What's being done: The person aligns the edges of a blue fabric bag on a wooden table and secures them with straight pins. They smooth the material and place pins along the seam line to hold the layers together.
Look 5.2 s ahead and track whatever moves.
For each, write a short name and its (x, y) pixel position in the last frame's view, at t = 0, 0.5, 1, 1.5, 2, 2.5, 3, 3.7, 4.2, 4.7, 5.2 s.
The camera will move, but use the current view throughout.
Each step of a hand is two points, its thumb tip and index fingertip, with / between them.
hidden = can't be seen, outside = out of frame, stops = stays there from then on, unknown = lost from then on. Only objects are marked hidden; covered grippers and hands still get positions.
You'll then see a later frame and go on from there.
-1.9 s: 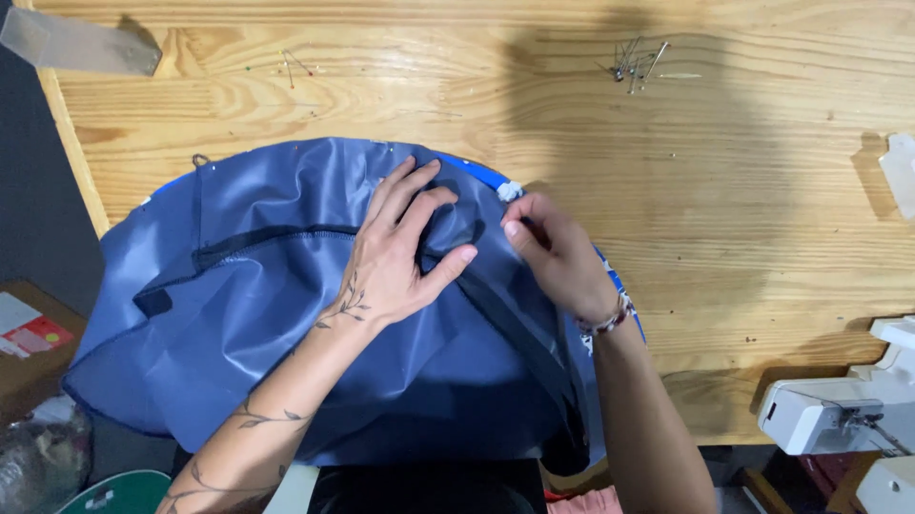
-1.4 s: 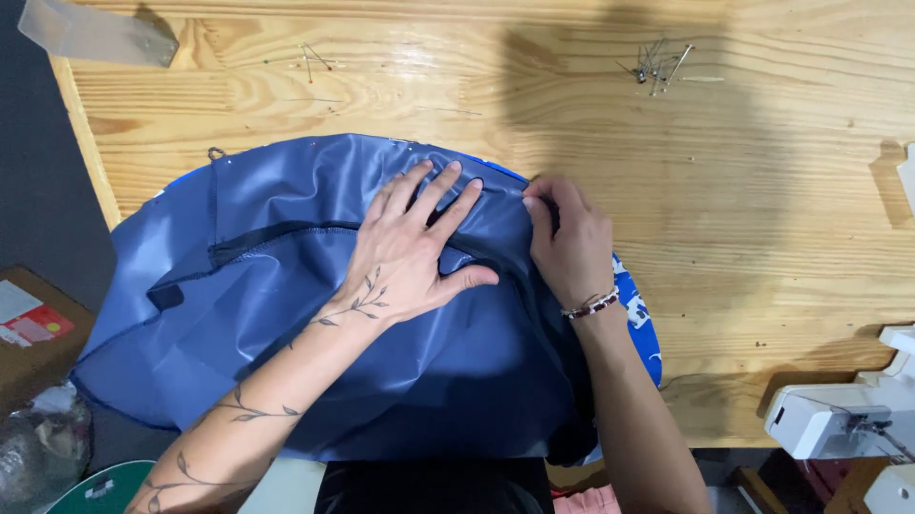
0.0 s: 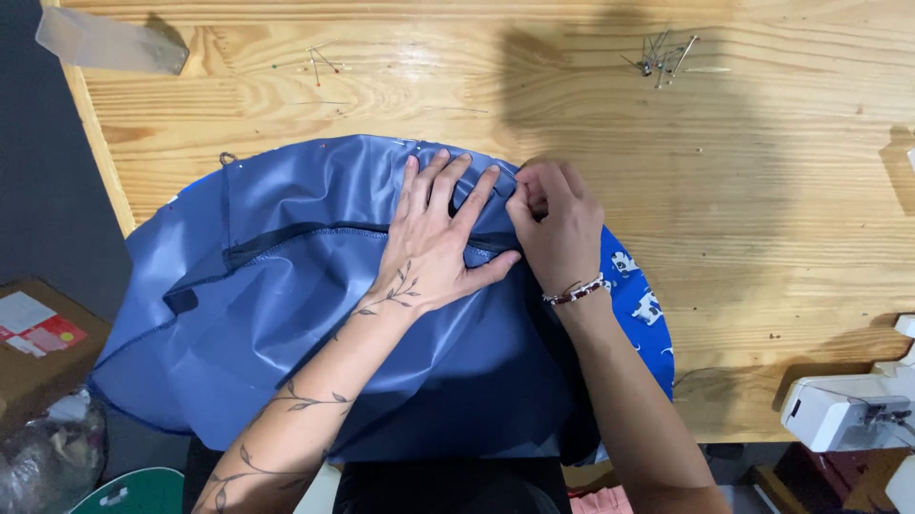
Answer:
blue fabric bag: (372, 303) (371, 301) (375, 304) (374, 305) (389, 308) (434, 308) (436, 312) (423, 308) (419, 307) (413, 306) (410, 308)
straight pin: (515, 181) (512, 177) (507, 176) (501, 173) (496, 164) hidden hidden hidden hidden hidden hidden
left hand: (514, 256)/(497, 168) (511, 260)/(495, 168) (508, 254)/(484, 174) (504, 252)/(481, 173) (508, 256)/(494, 171) (519, 253)/(535, 211) (554, 264)/(537, 208) (549, 253)/(538, 199) (591, 281)/(581, 225) (582, 271)/(589, 220) (579, 268)/(590, 218)
right hand: (522, 185)/(519, 180) (521, 186)/(522, 181) (511, 182)/(512, 177) (513, 172)/(508, 169) (541, 198)/(575, 178) (588, 287)/(584, 282) (564, 297)/(587, 284) (582, 252)/(598, 251) (594, 219)/(602, 232) (594, 217)/(604, 227) (650, 190)/(672, 198)

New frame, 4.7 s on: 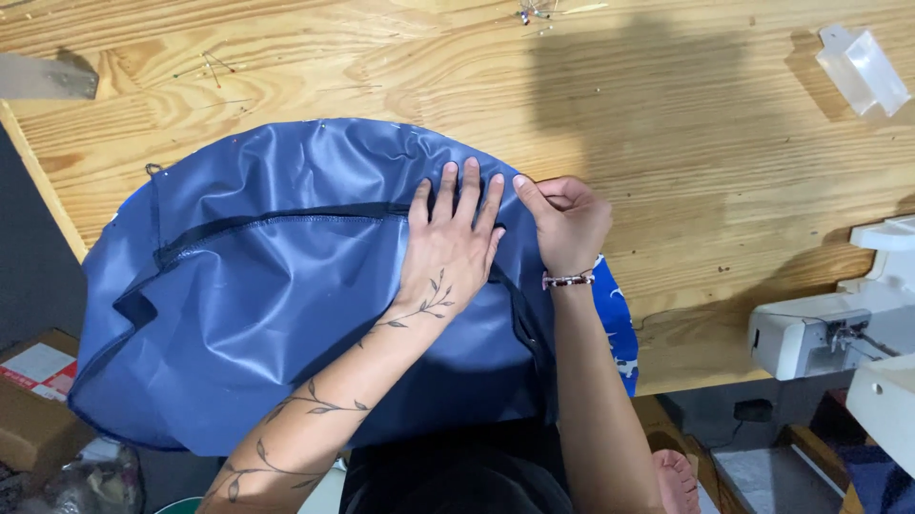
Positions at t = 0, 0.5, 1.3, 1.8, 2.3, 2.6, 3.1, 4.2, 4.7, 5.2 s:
blue fabric bag: (346, 286) (336, 286) (337, 287) (335, 289) (329, 287) (327, 286) (330, 286) (389, 295) (398, 290) (406, 292)
straight pin: hidden hidden (498, 174) (497, 170) (491, 169) (486, 168) (479, 162) (537, 156) stops
left hand: (502, 227)/(499, 177) (499, 226)/(500, 175) (498, 226)/(499, 175) (496, 235)/(489, 180) (486, 241)/(482, 201) (483, 246)/(480, 207) (488, 247)/(481, 213) (532, 234)/(511, 184) (533, 216)/(515, 168) (553, 220)/(547, 209)
right hand: (516, 176)/(529, 185) (555, 138)/(576, 142) (505, 185)/(506, 178) (511, 175)/(509, 169) (509, 171)/(511, 174) (504, 168)/(506, 173) (494, 167)/(513, 156) (563, 323)/(574, 325) (597, 277)/(600, 275) (581, 255)/(597, 270)

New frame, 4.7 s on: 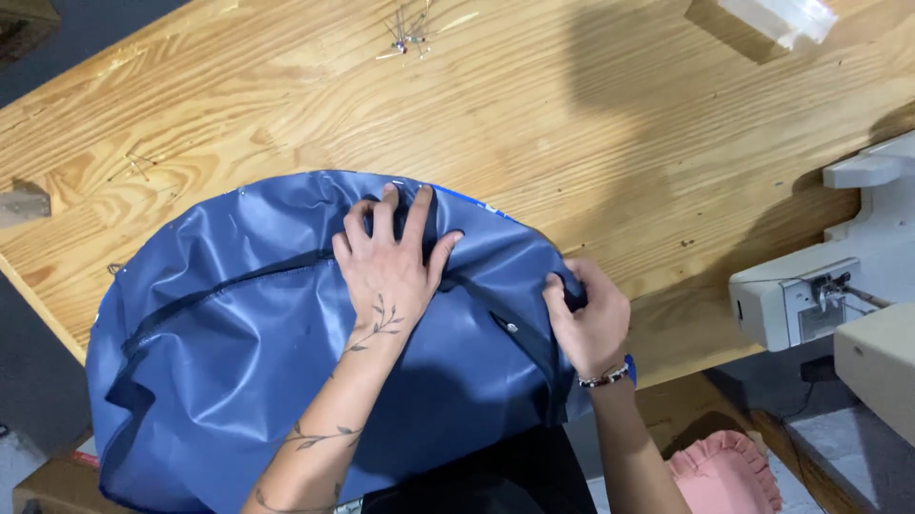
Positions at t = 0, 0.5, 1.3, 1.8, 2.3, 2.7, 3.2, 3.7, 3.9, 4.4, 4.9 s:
blue fabric bag: (340, 331) (349, 331) (340, 332) (336, 330) (318, 334) stops
straight pin: hidden hidden hidden hidden hidden (450, 68) (509, 228) (516, 219) (516, 219) (507, 218) (495, 215)
left hand: (458, 231)/(426, 189) (473, 232)/(466, 222) (525, 297)/(498, 217) (520, 284)/(499, 222) (519, 282)/(499, 223) (515, 281)/(499, 223) (511, 285)/(497, 223) (514, 289)/(486, 215) (514, 289)/(486, 216) (504, 282)/(484, 218) (502, 283)/(487, 220)
right hand: (553, 276)/(557, 272) (530, 256)/(555, 267) (534, 262)/(561, 259) (536, 246)/(560, 259) (429, 62)/(425, 36) (475, 64)/(471, 66) (512, 233)/(513, 230) (514, 225)/(520, 223) (515, 220)/(518, 219) (511, 216)/(512, 218) (492, 210)/(531, 203)

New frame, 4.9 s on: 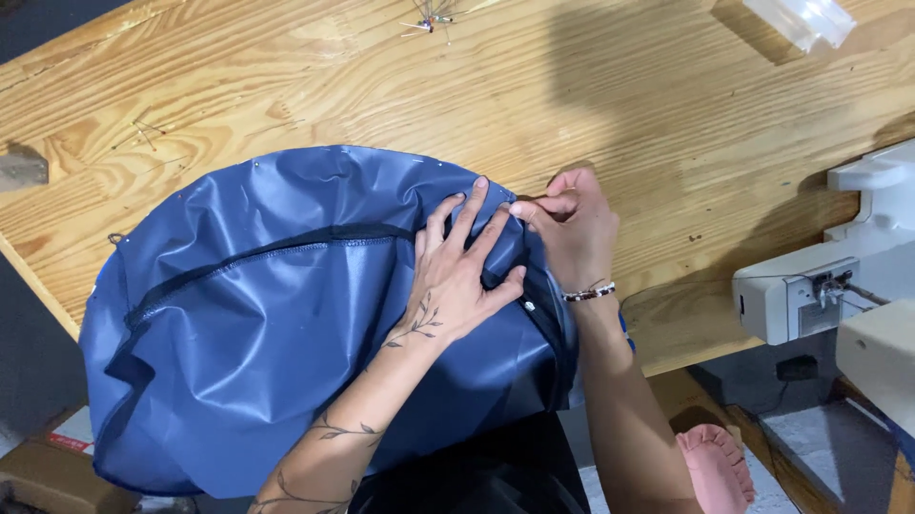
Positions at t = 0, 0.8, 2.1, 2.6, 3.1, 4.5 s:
blue fabric bag: (336, 314) (360, 320) (351, 318) (330, 317) (347, 317) (356, 312)
straight pin: hidden hidden hidden hidden (608, 201) (576, 244)
left hand: (520, 273)/(507, 210) (573, 311)/(544, 261) (571, 319)/(572, 250) (579, 326)/(550, 264) (568, 315)/(571, 246) (567, 318)/(565, 237)
right hand: (510, 200)/(548, 195) (577, 310)/(598, 306) (599, 272)/(620, 272) (426, 37)/(457, 39) (600, 209)/(607, 205) (576, 247)/(581, 248)

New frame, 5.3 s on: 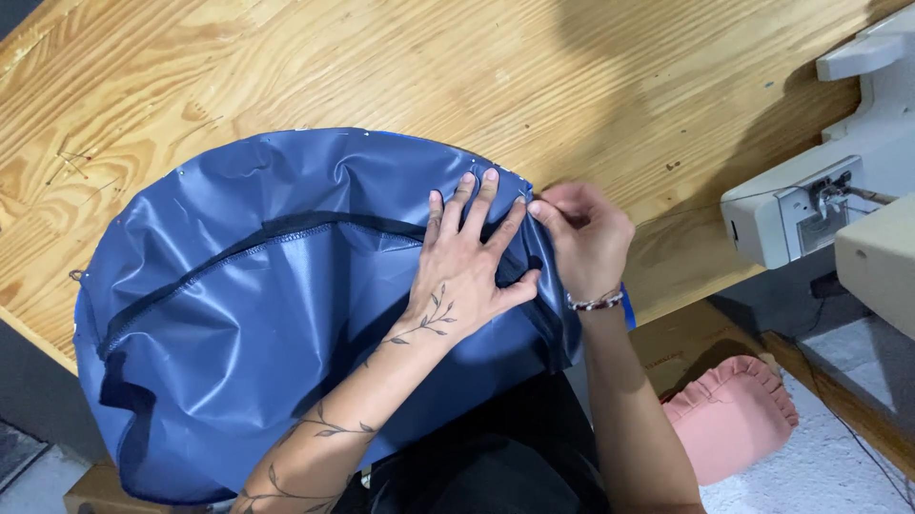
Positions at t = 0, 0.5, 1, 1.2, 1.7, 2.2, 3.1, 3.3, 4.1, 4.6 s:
blue fabric bag: (322, 303) (334, 315) (349, 363) (348, 436) outside outside outside outside (320, 380) (248, 398)
left hand: (533, 277)/(522, 202) (532, 240)/(521, 202) (546, 269)/(542, 243) (558, 397)/(548, 370) outside outside unknown
right hand: (528, 199)/(543, 193) (565, 260)/(602, 236) (589, 299)/(599, 282) (570, 372)/(599, 333) outside outside outside outside (487, 234)/(526, 259) (351, 184)/(350, 163)

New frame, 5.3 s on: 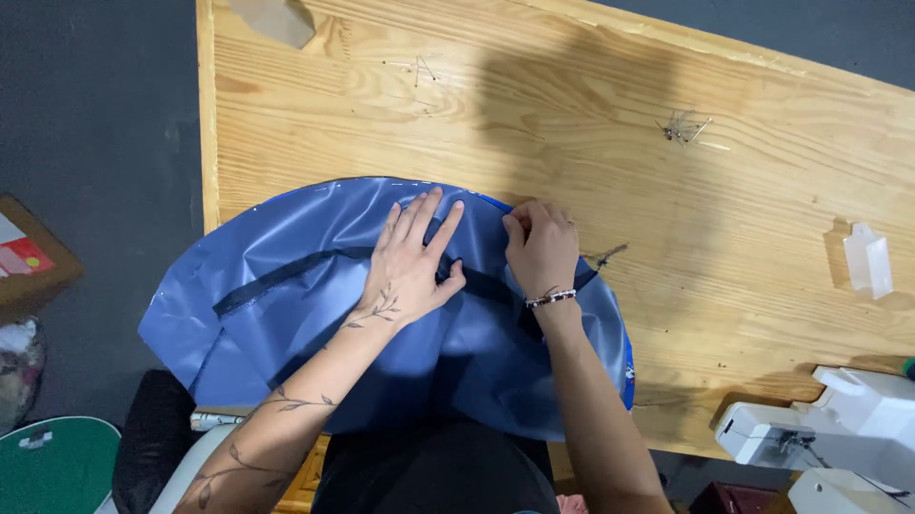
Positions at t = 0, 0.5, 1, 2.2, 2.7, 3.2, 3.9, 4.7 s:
straight pin: hidden hidden hidden hidden hidden (545, 172) (487, 201) (478, 197)
right hand: (507, 216)/(513, 220) (508, 208)/(517, 210) (505, 211)/(519, 209) (677, 149)/(677, 142) (614, 96)/(606, 78) (548, 175)/(544, 171) (491, 208)/(491, 204) (484, 196)/(484, 198)

